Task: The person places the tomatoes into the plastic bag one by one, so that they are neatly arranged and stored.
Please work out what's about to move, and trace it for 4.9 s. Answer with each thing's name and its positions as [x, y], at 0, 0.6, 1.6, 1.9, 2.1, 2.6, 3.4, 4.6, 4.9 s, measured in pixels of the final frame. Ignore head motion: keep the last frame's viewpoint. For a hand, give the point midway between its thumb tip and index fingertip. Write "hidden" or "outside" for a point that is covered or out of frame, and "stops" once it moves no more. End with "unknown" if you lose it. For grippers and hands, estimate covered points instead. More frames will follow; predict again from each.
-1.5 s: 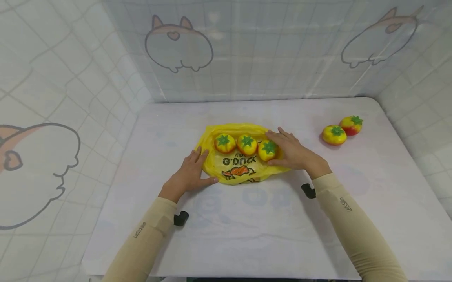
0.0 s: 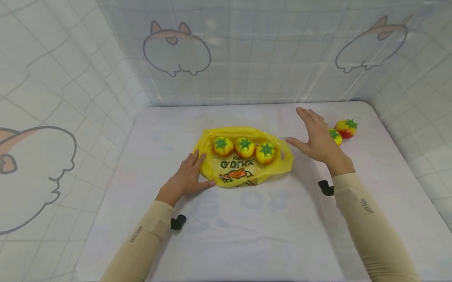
yellow-red toy tomato: [335, 137] [335, 137] [335, 137] [335, 137] [335, 137] [335, 137] [329, 138] [325, 132] [321, 128]
right hand: [288, 125] [305, 123] [330, 128] unknown

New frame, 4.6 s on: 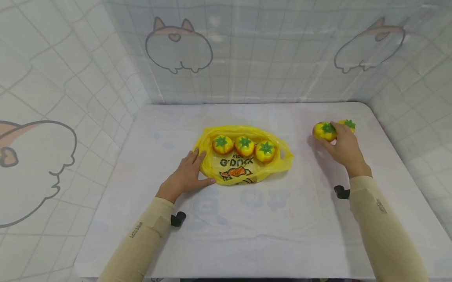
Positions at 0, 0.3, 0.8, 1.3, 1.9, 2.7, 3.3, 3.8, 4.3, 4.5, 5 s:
yellow-red toy tomato: [325, 132] [321, 128] [306, 123] [293, 123] [279, 122] [255, 131] [234, 146] [223, 163] stops
right hand: [322, 132] [318, 127] [303, 123] [290, 123] [275, 122] [250, 130] [228, 147] [216, 164] stops

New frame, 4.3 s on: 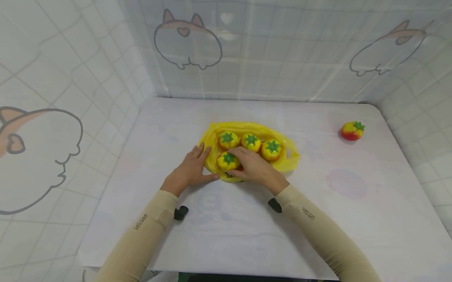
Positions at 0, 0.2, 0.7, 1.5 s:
right hand: [222, 163] [222, 164] [222, 161] [239, 143]

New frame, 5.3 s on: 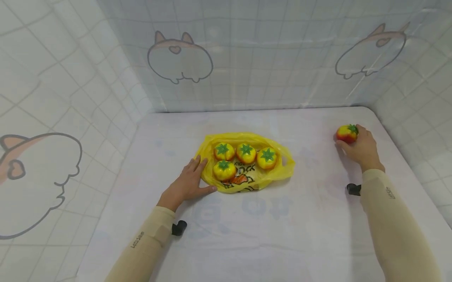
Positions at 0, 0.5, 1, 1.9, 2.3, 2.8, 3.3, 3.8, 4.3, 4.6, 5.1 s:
yellow-red toy tomato: [347, 134] [339, 132] [332, 130] [300, 129] [286, 133] [266, 144] [251, 165] [248, 175] stops
right hand: [345, 133] [336, 132] [329, 129] [296, 130] [281, 135] [261, 146] [245, 168] [243, 178] [258, 169] [309, 159] [322, 150]

